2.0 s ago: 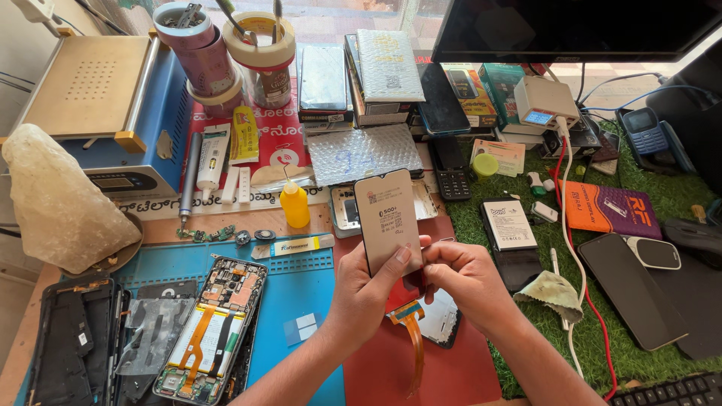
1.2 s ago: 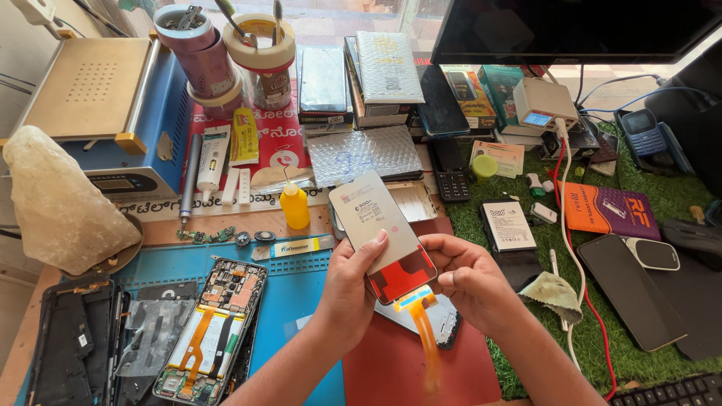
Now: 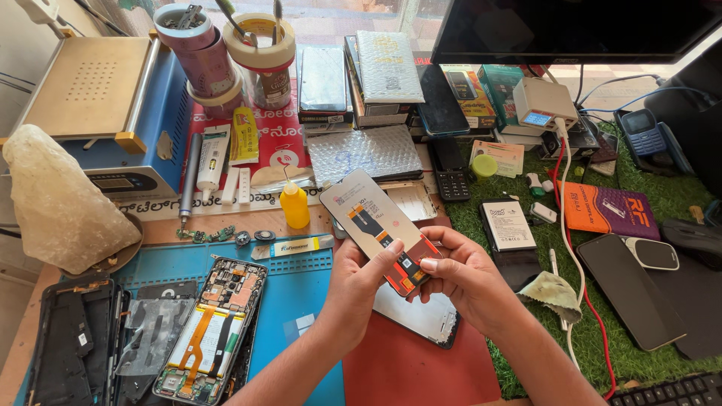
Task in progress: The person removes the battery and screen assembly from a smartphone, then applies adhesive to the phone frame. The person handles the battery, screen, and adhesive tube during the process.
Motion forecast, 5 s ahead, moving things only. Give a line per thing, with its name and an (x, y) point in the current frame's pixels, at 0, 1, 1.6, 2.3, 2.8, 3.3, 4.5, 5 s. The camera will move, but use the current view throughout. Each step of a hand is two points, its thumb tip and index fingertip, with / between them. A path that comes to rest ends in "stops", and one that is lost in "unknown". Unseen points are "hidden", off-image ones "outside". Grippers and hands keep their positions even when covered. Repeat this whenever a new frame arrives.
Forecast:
phone screen assembly with orange flex cable: (380, 232) (389, 217) (368, 159) stops
white and green adhesive tube: (212, 159) (212, 159) (212, 159) (212, 159) (212, 159) (212, 159) (137, 112) (406, 261)
left hand: (394, 244)/(399, 239) (399, 240)/(409, 237) (404, 249)/(405, 229) (407, 255)/(407, 234) (427, 272)/(419, 244) (341, 220)/(347, 204) (91, 165)/(75, 192) (338, 263)/(359, 243)
right hand: (429, 260)/(415, 238) (446, 225)/(449, 199) (420, 152)/(423, 147) (397, 170)/(408, 153) (370, 182)/(373, 168) (405, 187)/(414, 165) (448, 172)/(464, 155) (449, 239)/(407, 231)

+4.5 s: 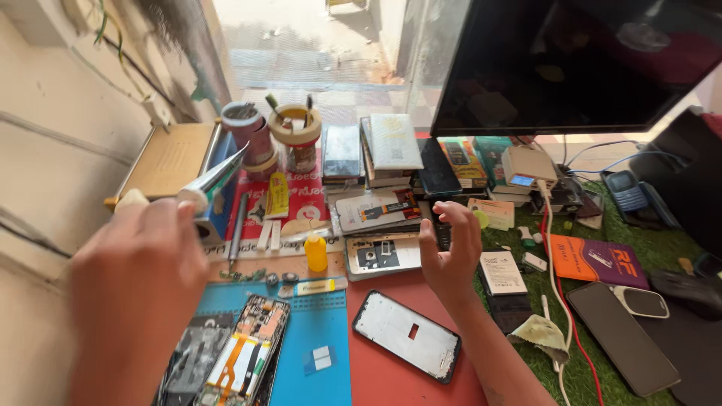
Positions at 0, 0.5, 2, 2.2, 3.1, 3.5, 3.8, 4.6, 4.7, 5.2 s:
white and green adhesive tube: (212, 183) (393, 290) (406, 300) (404, 301) (398, 305) (393, 301) (398, 297) stops
small white tube cap: hidden hidden (372, 256) hidden hidden hidden hidden hidden hidden (299, 282)
left hand: (184, 215)/(172, 232) (336, 284)/(350, 268) (382, 255)/(382, 251) (385, 259)/(374, 259) (380, 251)/(348, 274) (372, 241)/(347, 270) (310, 214)/(282, 251) (252, 217)/(240, 218) (255, 223)/(243, 225) (301, 281)/(298, 277)
right hand: (427, 220)/(437, 207) (431, 274)/(401, 269) (405, 281)/(382, 286) (405, 284)/(380, 289) (398, 291)/(380, 304) (392, 290)/(373, 295) (398, 288)/(377, 283) stops

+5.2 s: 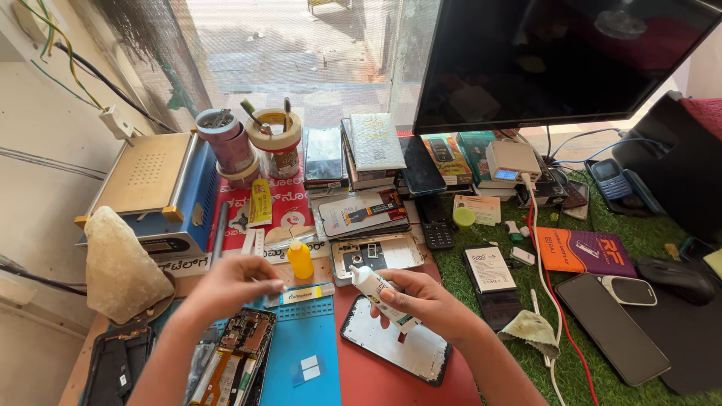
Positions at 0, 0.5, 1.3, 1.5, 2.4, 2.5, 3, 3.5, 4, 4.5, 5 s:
small white tube cap: (282, 289) (303, 317) stops
left hand: (284, 287)/(282, 283) (312, 304)/(308, 295) (335, 293)/(332, 285) (329, 293)/(329, 285) (336, 296)/(329, 293) (335, 298)/(328, 294) (323, 284)/(318, 284) (333, 283)/(332, 278) (343, 281)/(343, 274) (342, 278)/(341, 270) (334, 281)/(330, 273)
right hand: (382, 293)/(363, 284) (381, 295)/(364, 285) (373, 315)/(364, 287) (371, 314)/(363, 286) (374, 321)/(365, 289) (369, 322)/(360, 291) (373, 321)/(362, 293) (377, 314)/(362, 286) (382, 310)/(364, 308) (379, 309)/(358, 300) (378, 315)/(354, 297)

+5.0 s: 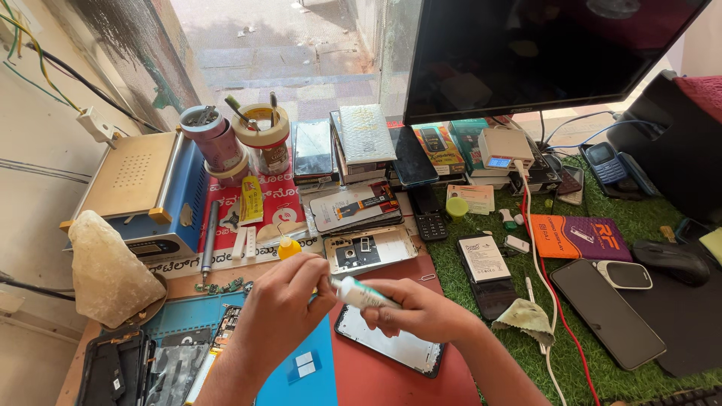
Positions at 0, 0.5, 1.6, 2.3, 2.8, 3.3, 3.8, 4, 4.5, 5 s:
white and green adhesive tube: (370, 298) (372, 302) (358, 286) (364, 280) (364, 283) (362, 284) (363, 284) (365, 283) (363, 300) (363, 300)
left hand: (324, 278)/(320, 271) (327, 282)/(325, 276) (317, 285)/(308, 283) (295, 279)/(288, 280) (318, 278)/(316, 273) (320, 290)/(312, 289) (325, 287)/(307, 276) (306, 273)/(295, 271) (327, 325)/(311, 331) (355, 295)/(367, 276)
right hand: (371, 311)/(347, 293) (369, 313)/(347, 296) (358, 306)/(345, 264) (359, 298)/(354, 257) (359, 301)/(355, 259) (363, 299)/(350, 261) (364, 300)/(351, 259) (363, 298)/(353, 258) (361, 306)/(344, 287) (368, 296)/(364, 277)

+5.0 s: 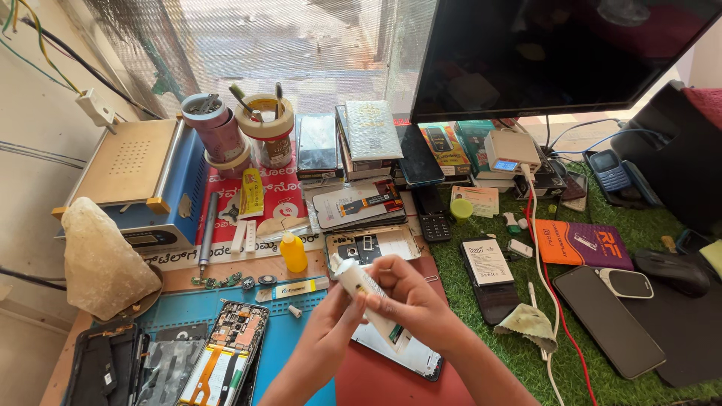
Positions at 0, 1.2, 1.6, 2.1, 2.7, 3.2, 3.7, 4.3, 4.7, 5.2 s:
white and green adhesive tube: (373, 303) (273, 294) (257, 281) (320, 293) (371, 328) (341, 356) stops
black-edged phone frame with silver plate: (390, 342) (390, 342) (366, 328) (437, 297) (436, 292) (416, 296) (414, 297) (410, 300) stops
left hand: (361, 296)/(371, 277) (312, 272)/(314, 258) (314, 266)/(309, 258) (356, 301)/(346, 291) (379, 345)/(369, 321) (385, 291)/(377, 271) (386, 291)/(378, 271) (382, 298)/(373, 291) (371, 292)/(374, 294) (373, 295)/(374, 295)
right hand: (374, 297)/(369, 278) (395, 255)/(388, 245) (354, 361)/(355, 303) (426, 283)/(416, 261) (431, 275)/(428, 247) (403, 294)/(415, 251) (396, 299)/(416, 252) (393, 307)/(415, 252) (389, 310)/(413, 253) (389, 311)/(410, 256)

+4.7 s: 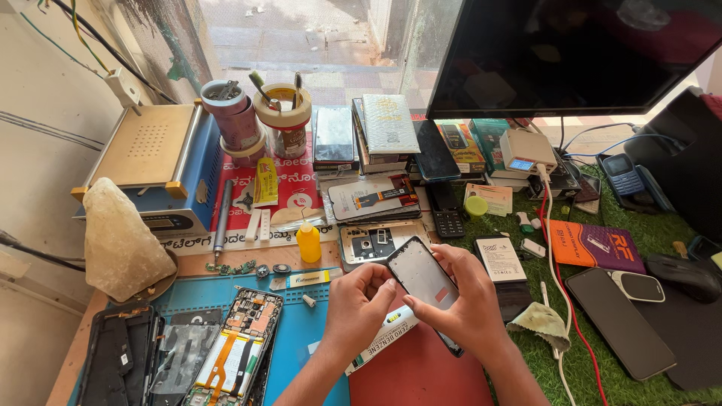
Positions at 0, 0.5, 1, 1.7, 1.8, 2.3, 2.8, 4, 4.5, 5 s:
black-edged phone frame with silver plate: (426, 291) (425, 290) (422, 289) (422, 291) (422, 291) (422, 292) (427, 291) (447, 284) (452, 273) (468, 260)
small SIM card tray: hidden hidden hidden hidden hidden hidden hidden (380, 269) (378, 255) (414, 228)
left hand: (391, 282)/(392, 284) (392, 285)/(392, 285) (390, 289)/(385, 297) (387, 284)/(388, 296) (390, 283)/(392, 300) (390, 282)/(395, 305) (390, 284)/(394, 304) (374, 271)/(377, 292) (374, 257)/(380, 280) (413, 222)/(408, 236)
right hand: (409, 300)/(435, 246) (409, 301)/(433, 248) (406, 306)/(432, 251) (411, 306)/(433, 250) (410, 305)/(432, 249) (412, 306)/(432, 246) (414, 303)/(437, 244) (434, 303)/(455, 246) (439, 287)/(464, 243) (448, 271)/(485, 246)

